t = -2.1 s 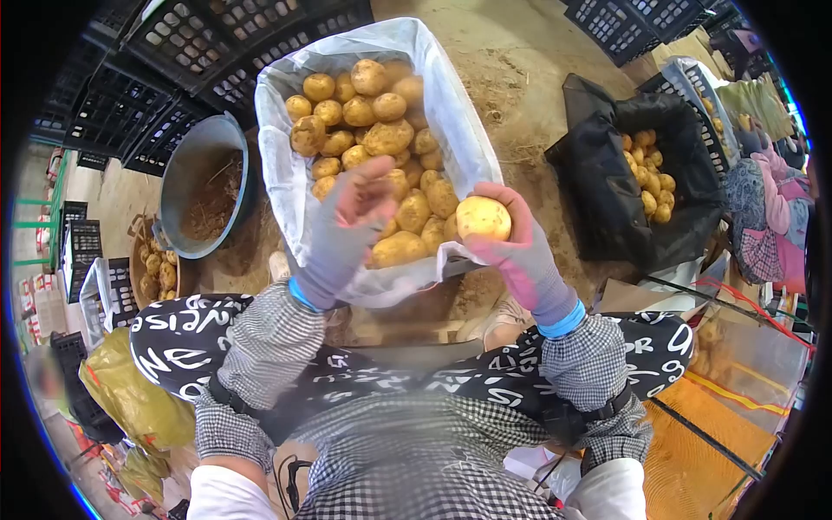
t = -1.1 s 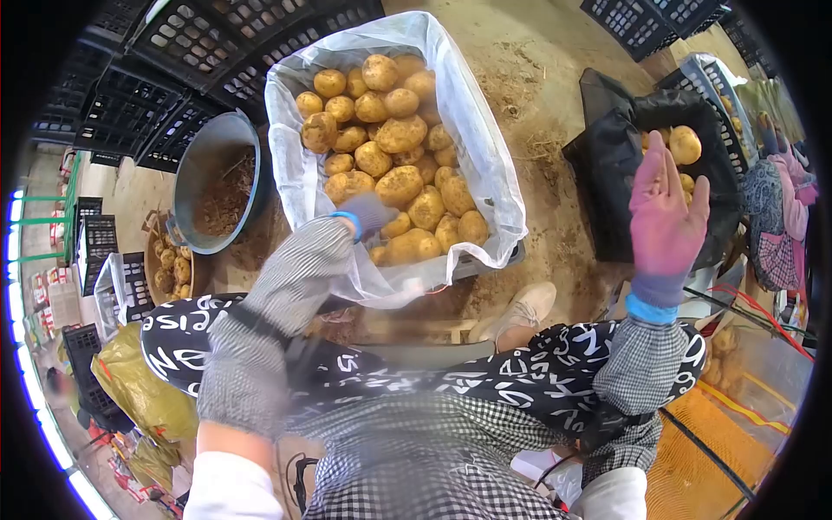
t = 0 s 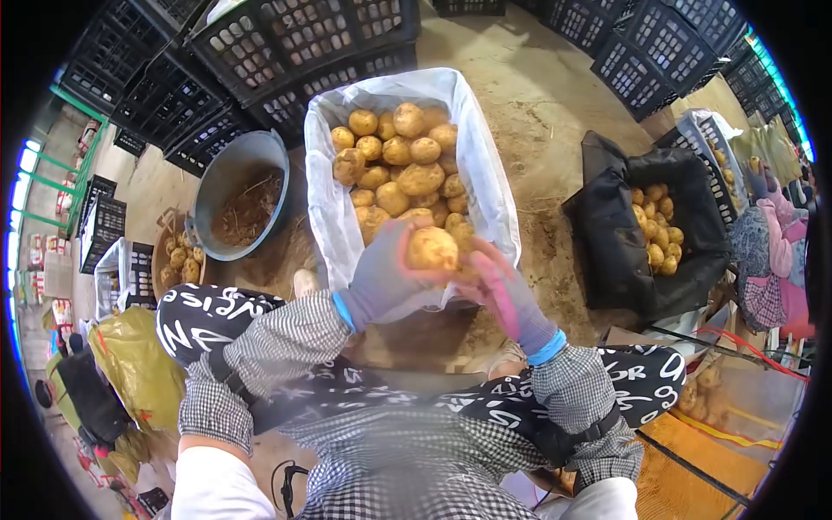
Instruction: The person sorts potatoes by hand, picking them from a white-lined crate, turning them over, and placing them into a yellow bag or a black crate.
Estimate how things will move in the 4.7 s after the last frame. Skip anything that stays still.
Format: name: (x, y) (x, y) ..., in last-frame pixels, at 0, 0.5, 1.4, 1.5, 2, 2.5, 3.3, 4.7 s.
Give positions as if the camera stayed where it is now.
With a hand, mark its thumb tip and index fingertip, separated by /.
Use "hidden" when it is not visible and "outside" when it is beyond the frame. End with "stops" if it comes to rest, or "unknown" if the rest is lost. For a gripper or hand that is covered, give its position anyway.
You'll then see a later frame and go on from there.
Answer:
round speckled yellow potato: (433, 251) (452, 263) (458, 262) (460, 265) (458, 268) (457, 258) (473, 266) hidden
left hand: (447, 276)/(424, 221) (433, 266)/(445, 238) (442, 271)/(452, 231) (438, 264)/(449, 229) (450, 283)/(459, 258) (449, 281)/(450, 262) (447, 254)/(459, 242) (442, 285)/(428, 204)
right hand: (483, 255)/(469, 241) (484, 261)/(453, 249) (455, 293)/(463, 233) (453, 294)/(460, 239) (447, 306)/(465, 232) (471, 270)/(437, 230) (478, 264)/(473, 241) (492, 230)/(451, 230)

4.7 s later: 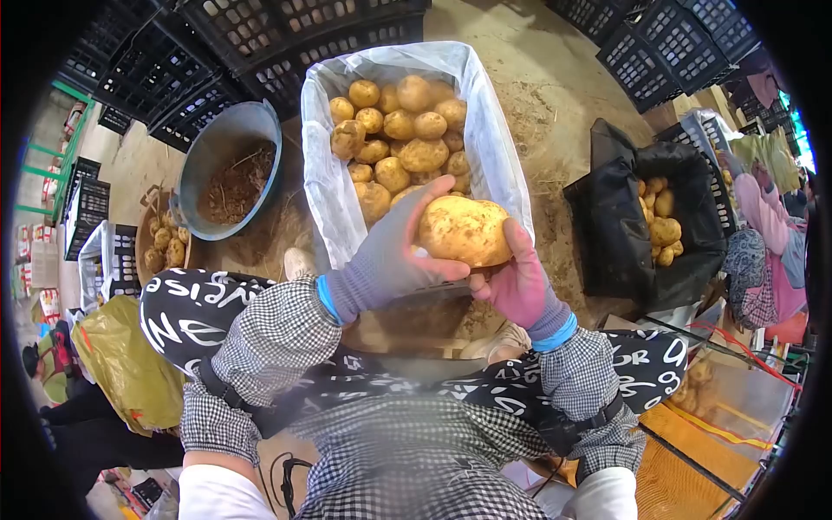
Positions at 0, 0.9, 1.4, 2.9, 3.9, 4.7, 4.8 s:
large oblong potato: (464, 231) (451, 244) (456, 238) (468, 246) stops
left hand: (464, 274)/(450, 184) (418, 198)/(428, 212) (421, 197)/(436, 202) (467, 269)/(445, 196) (462, 290)/(475, 210) (463, 290)/(465, 214) (460, 285)/(464, 213)
right hand: (519, 216)/(471, 212) (459, 268)/(470, 226) (498, 238)/(465, 235) (511, 229)/(484, 224) (482, 290)/(497, 219) (483, 291)/(490, 244) (482, 290)/(497, 229)

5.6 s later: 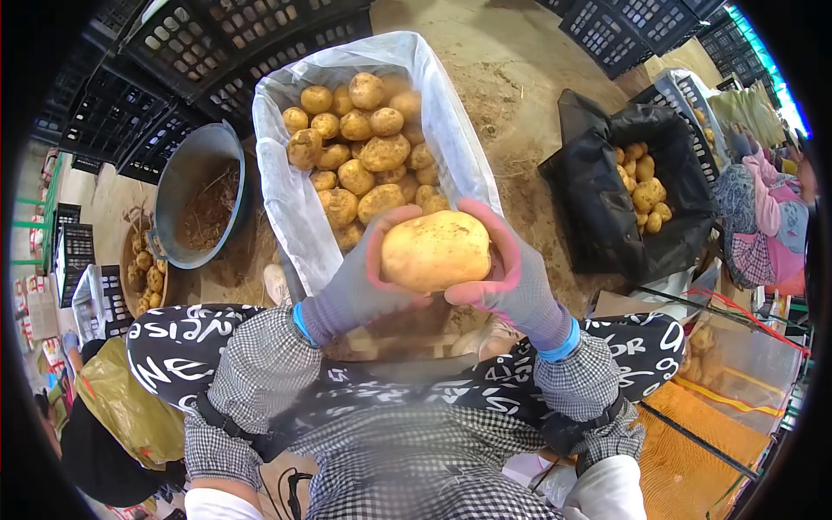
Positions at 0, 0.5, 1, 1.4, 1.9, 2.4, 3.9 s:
left hand: (430, 306)/(418, 213) (429, 286)/(402, 210) (425, 285)/(398, 190) (424, 289)/(407, 206) (408, 242)/(416, 203) (419, 321)/(432, 298) (423, 286)/(428, 222)
right hand: (448, 300)/(465, 206) (447, 302)/(454, 220) (460, 285)/(456, 208) (457, 291)/(455, 217) (468, 272)/(449, 230) (527, 210)/(529, 172) (440, 298)/(427, 223)

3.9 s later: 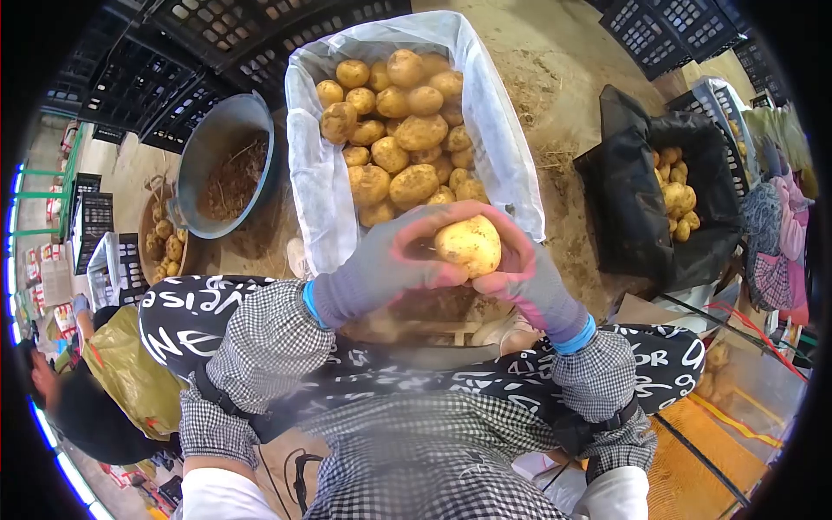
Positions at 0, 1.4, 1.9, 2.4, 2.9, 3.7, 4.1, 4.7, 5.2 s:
plump blemished potato: (468, 246) (454, 234) (465, 250) (467, 248) (466, 264) (158, 301) hidden hidden hidden
left hand: (464, 273)/(472, 206) (468, 258)/(463, 205) (475, 299)/(471, 210) (474, 302)/(476, 197) (471, 316)/(500, 211) (177, 361)/(151, 249) unknown
right hand: (479, 287)/(470, 207) (485, 254)/(489, 204) (498, 242)/(485, 209) (486, 271)/(479, 204) (500, 234)/(481, 207) (436, 233)/(430, 204) (473, 244)/(457, 200) (485, 297)/(483, 282) (483, 314)/(483, 278)

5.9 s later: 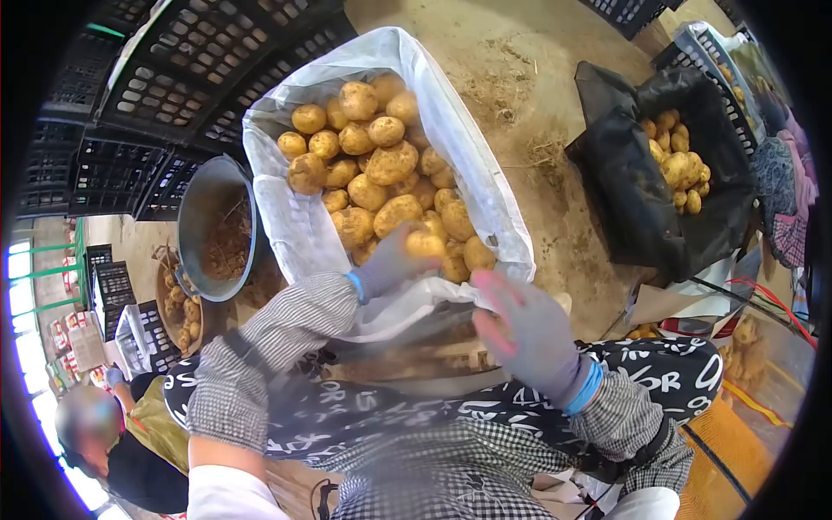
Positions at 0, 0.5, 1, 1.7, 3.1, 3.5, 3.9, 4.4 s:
small oval yellow potato: (425, 246) (450, 301) (569, 493) hidden hidden hidden hidden hidden
oval golden potato: hidden hidden hidden hidden hidden (400, 275) (420, 307) (422, 313)
left hand: (440, 265)/(426, 236) (446, 344)/(433, 251) (425, 194)/(438, 191) (445, 303)/(452, 302) (451, 287)/(444, 267) (409, 316)/(414, 238) (407, 338)/(409, 269) (406, 325)/(413, 270)
right hand: (477, 325)/(479, 279) (462, 368)/(474, 257) (538, 504)/(610, 512) outside (478, 352)/(475, 319) (467, 328)/(480, 262) (423, 349)/(439, 254) (422, 356)/(438, 261)

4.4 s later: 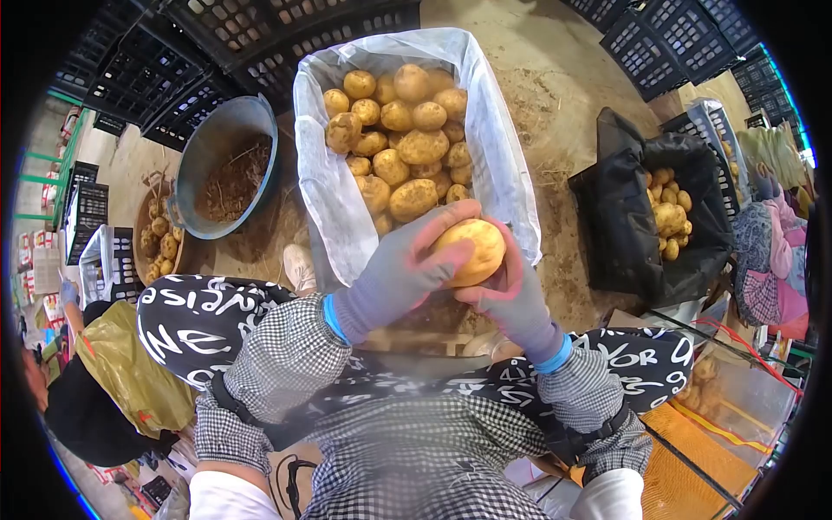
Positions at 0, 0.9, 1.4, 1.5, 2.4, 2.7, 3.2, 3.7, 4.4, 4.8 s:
small brownish potato: (475, 252) (475, 252) (475, 252) (475, 252) (475, 252) (475, 252) (475, 252) (476, 248) (459, 262) (462, 263)
left hand: (468, 249)/(473, 212) (448, 239)/(461, 226) (450, 243)/(457, 229) (444, 235)/(458, 228) (95, 374)/(92, 373) (116, 366)/(112, 364) (379, 169)/(382, 139) (479, 259)/(477, 251) (436, 227)/(473, 240) (441, 232)/(477, 243)
right hand: (458, 295)/(481, 219) (462, 295)/(484, 233) (459, 305)/(486, 234) (458, 304)/(484, 234) (459, 242)/(453, 210) (467, 254)/(461, 223) (489, 301)/(482, 280) (508, 316)/(498, 300) (472, 267)/(471, 229) (488, 248)/(468, 234)

